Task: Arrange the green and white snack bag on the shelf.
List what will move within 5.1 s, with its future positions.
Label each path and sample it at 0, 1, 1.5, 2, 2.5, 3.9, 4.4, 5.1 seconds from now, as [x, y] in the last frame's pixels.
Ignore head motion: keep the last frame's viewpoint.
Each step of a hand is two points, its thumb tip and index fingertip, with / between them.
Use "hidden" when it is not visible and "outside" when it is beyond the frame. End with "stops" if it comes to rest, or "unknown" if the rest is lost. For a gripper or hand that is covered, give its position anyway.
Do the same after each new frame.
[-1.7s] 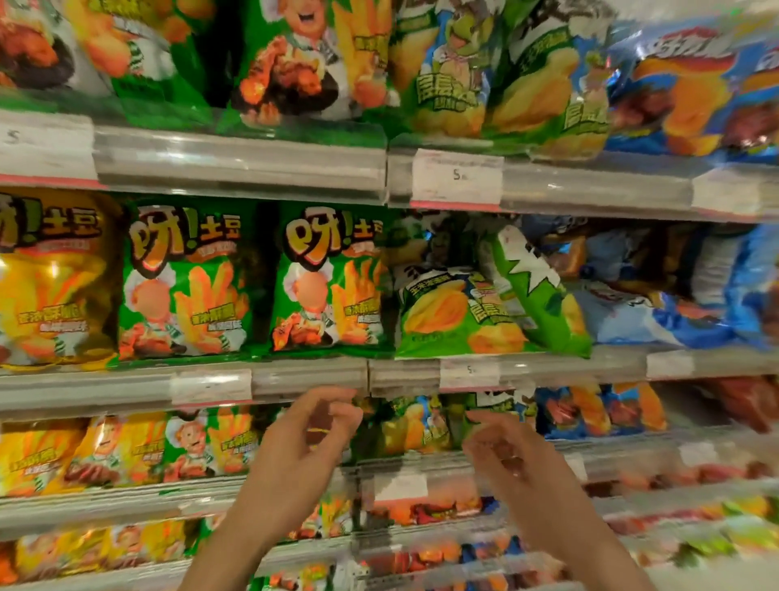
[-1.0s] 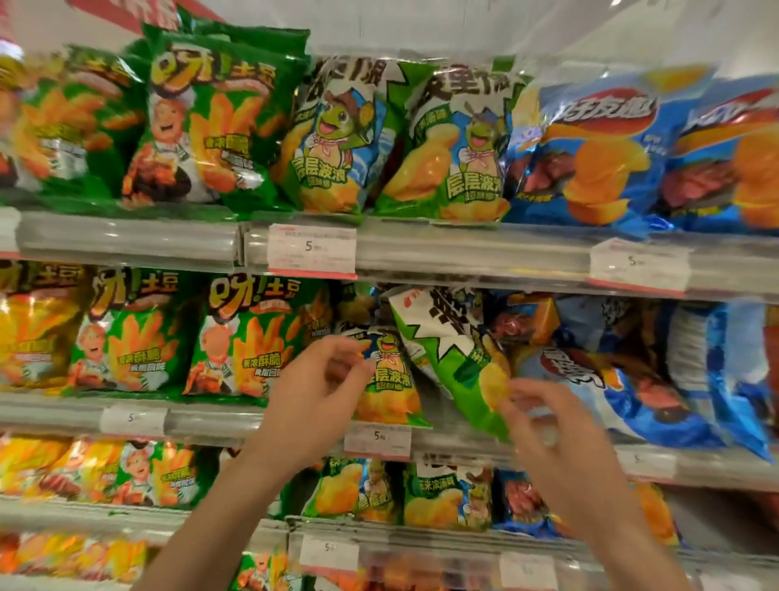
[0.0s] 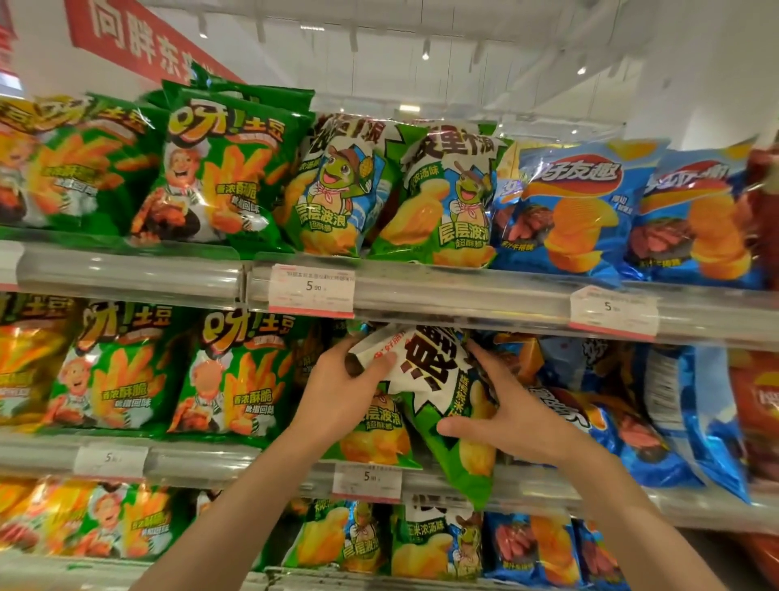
green and white snack bag: [438, 396] [437, 380] [455, 380] [447, 382] [447, 382] [457, 382] stops
green and white snack bag: [375, 420] [367, 412] [369, 412] [365, 412] [354, 400] [359, 383] [356, 382] [353, 382]
left hand: [390, 351]/[387, 342] [368, 391]/[350, 362] [367, 391]/[349, 363] [351, 379]/[343, 361] [344, 387]/[331, 344] [376, 401]/[363, 352] [367, 425]/[365, 396] [422, 518]/[425, 493]
right hand: [440, 426]/[466, 337] [415, 378]/[482, 339] [429, 385]/[483, 358] [395, 394]/[418, 384] [374, 410]/[395, 376] [427, 404]/[471, 358] [437, 418]/[462, 378] [532, 556]/[528, 531]

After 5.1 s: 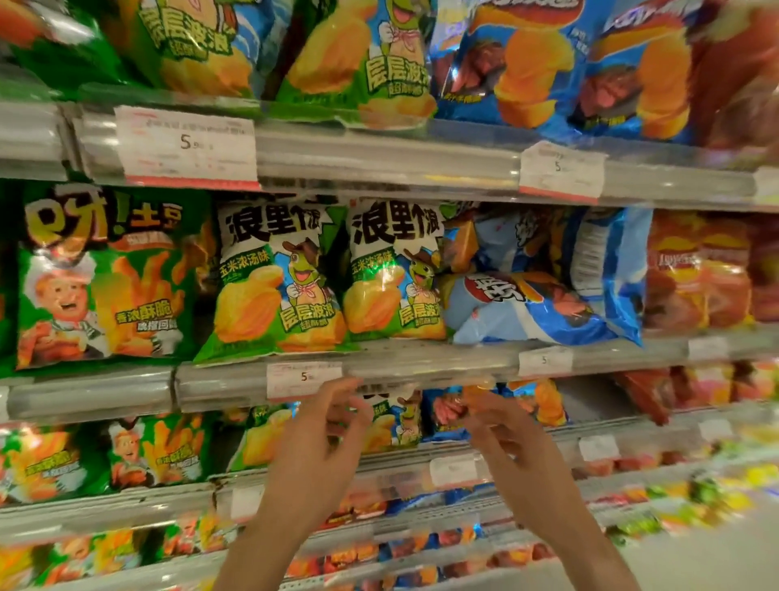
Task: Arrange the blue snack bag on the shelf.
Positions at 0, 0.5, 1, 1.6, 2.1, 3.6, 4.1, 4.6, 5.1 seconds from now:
blue snack bag: [523, 307] [523, 307] [523, 307] [519, 311] [516, 307] [507, 302] [484, 294] [491, 289] [497, 279]
blue snack bag: [605, 268] [605, 268] [605, 268] [594, 268] [589, 271] [560, 283] [558, 276] [565, 278] [581, 272]
left hand: [367, 406]/[368, 383] [525, 350]/[519, 328] [584, 309]/[586, 299] [534, 303]/[482, 299] [515, 289]/[502, 302] [560, 294]/[465, 258] [496, 285]/[451, 261] [530, 287]/[450, 255] [518, 303]/[466, 249]
right hand: [472, 420]/[468, 400] [607, 363]/[603, 344] [691, 309]/[677, 295] [592, 305]/[622, 246] [587, 310]/[625, 254] [594, 281]/[579, 245] [585, 246]/[601, 256] [576, 309]/[599, 246] [574, 296]/[612, 243]

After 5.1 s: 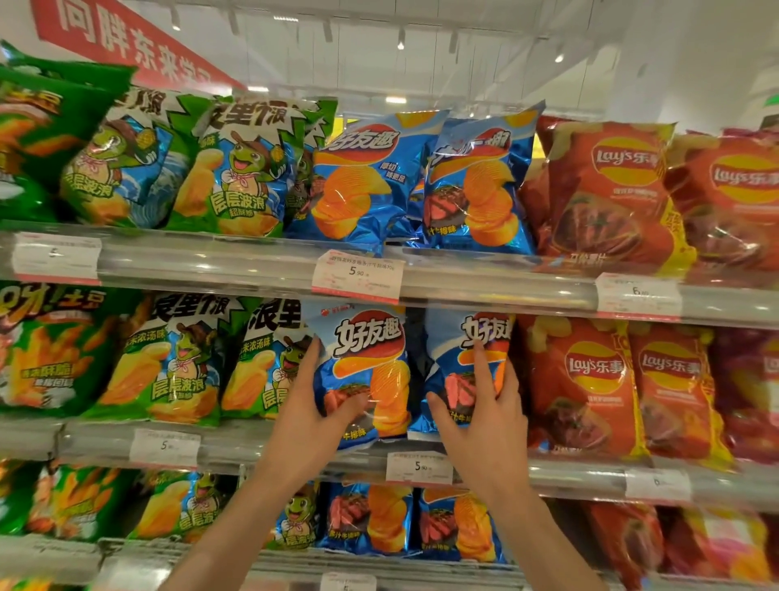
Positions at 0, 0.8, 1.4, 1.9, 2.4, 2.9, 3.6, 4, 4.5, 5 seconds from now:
blue snack bag: [362, 370] [385, 364] [382, 365] stops
left hand: [363, 396]/[320, 339] [397, 382]/[377, 333] [387, 396]/[372, 343] [344, 417]/[337, 384] [405, 421]/[409, 395] [466, 364]/[456, 333] [463, 343]/[460, 314] [464, 338]/[428, 313] [455, 330]/[438, 332] [454, 319]/[432, 322]
right hand: [432, 395]/[479, 343] [448, 394]/[493, 350] [436, 401]/[470, 352] [481, 478]/[500, 440] [529, 461]/[536, 432] [490, 380]/[497, 344] [488, 361]/[505, 323] [499, 361]/[518, 318] [491, 336]/[503, 340] [488, 330]/[502, 337]

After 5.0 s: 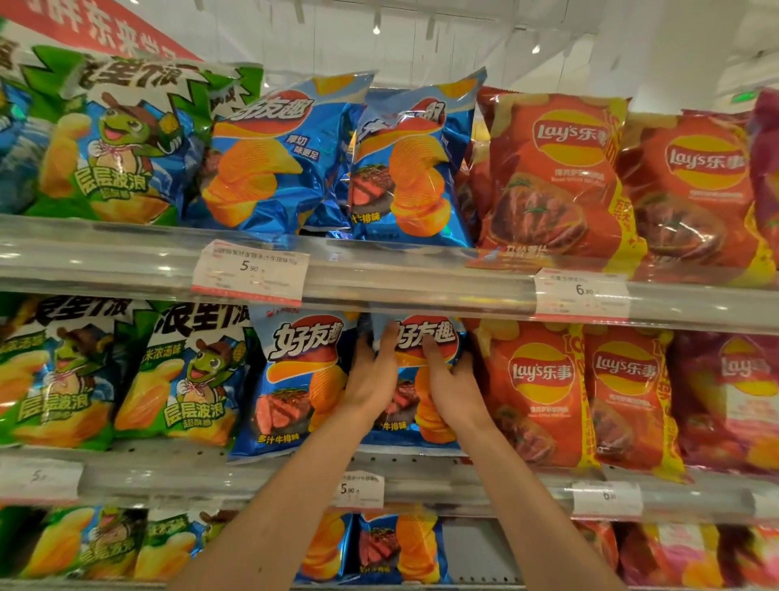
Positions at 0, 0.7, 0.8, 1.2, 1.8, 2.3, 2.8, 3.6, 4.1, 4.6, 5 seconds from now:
blue snack bag: [296, 379] [296, 379] [296, 379] [296, 379] [296, 379] [299, 374] [307, 373] [307, 374] [322, 379] stops
left hand: [391, 320]/[373, 322] [384, 305]/[374, 314] [383, 299]/[385, 312] [398, 318]/[384, 322] [377, 347]/[360, 324] [276, 365]/[257, 338] [275, 335]/[251, 316] [271, 326]/[272, 315] [286, 334]/[289, 331] [291, 323]/[299, 328] [286, 315]/[301, 328]
right hand: [429, 332]/[450, 338] [440, 331]/[450, 329] [438, 331]/[446, 325] [439, 336]/[449, 336] [447, 353]/[451, 339] [350, 369]/[364, 349] [332, 351]/[349, 353] [315, 344]/[353, 336] [345, 342]/[369, 338] [314, 320]/[342, 336] [322, 313]/[347, 333]

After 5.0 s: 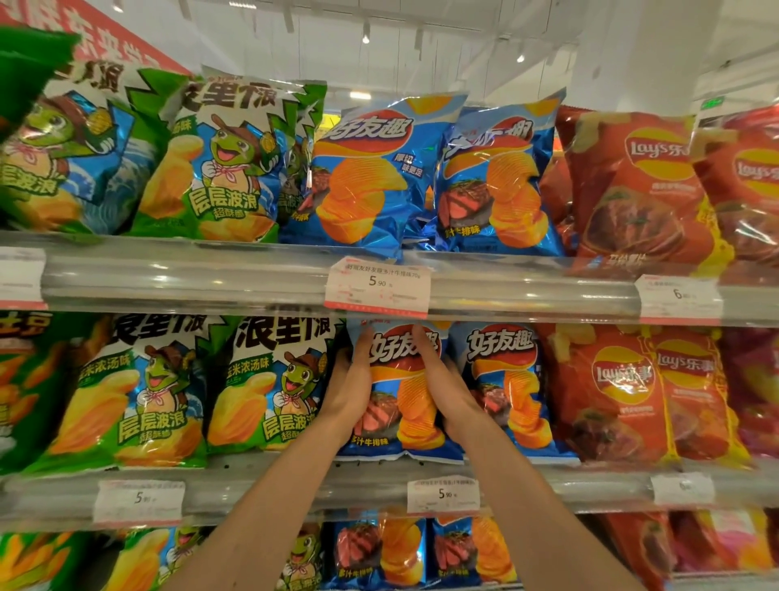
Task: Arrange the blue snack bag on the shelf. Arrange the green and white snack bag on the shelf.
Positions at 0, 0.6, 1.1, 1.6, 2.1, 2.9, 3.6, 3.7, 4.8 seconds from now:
left hand: [369, 326]/[375, 338] [372, 332]/[366, 339] [368, 344]/[347, 327] [356, 349]/[339, 330] [351, 389]/[338, 353] [258, 532]/[271, 508] [244, 363]/[235, 335] [255, 348]/[247, 335] [248, 314]/[233, 331]
right hand: [409, 323]/[414, 341] [412, 327]/[418, 343] [417, 339]/[441, 338] [426, 343]/[436, 343] [429, 388]/[446, 364] [392, 553]/[387, 534] [277, 365]/[309, 359] [282, 354]/[303, 346] [280, 317]/[313, 331]

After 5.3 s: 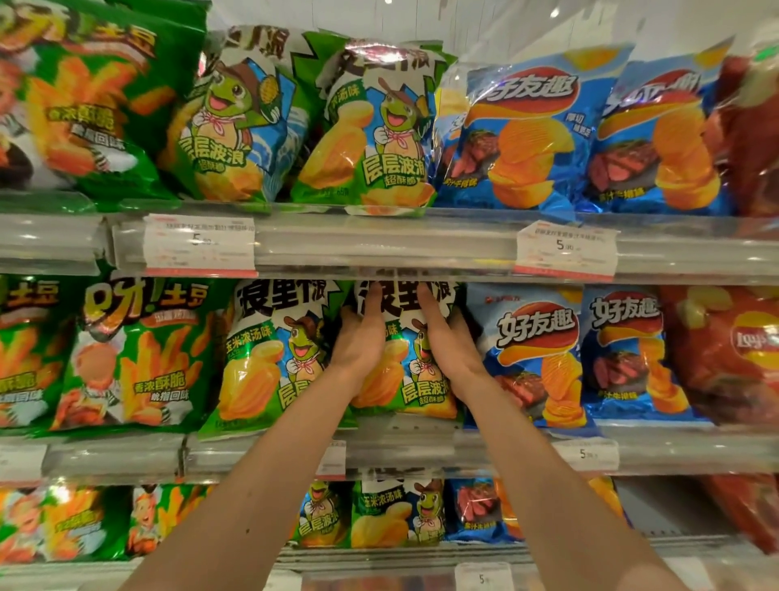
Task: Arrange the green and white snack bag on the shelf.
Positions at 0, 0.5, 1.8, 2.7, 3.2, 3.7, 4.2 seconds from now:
green and white snack bag: [405, 349] [409, 349] [389, 348] stops
green and white snack bag: [273, 353] [273, 353] [273, 353] [291, 355] [293, 354] stops
left hand: [373, 283]/[348, 298] [372, 284]/[355, 298] [217, 375]/[223, 362] [254, 300]/[240, 296] [272, 286]/[266, 302] [271, 286]/[262, 303] [252, 288]/[255, 307]
right hand: [423, 281]/[428, 292] [430, 282]/[441, 295] [384, 421]/[383, 417] [281, 288]/[339, 310] [291, 284]/[347, 307] [293, 284]/[351, 306] [296, 289]/[347, 305]

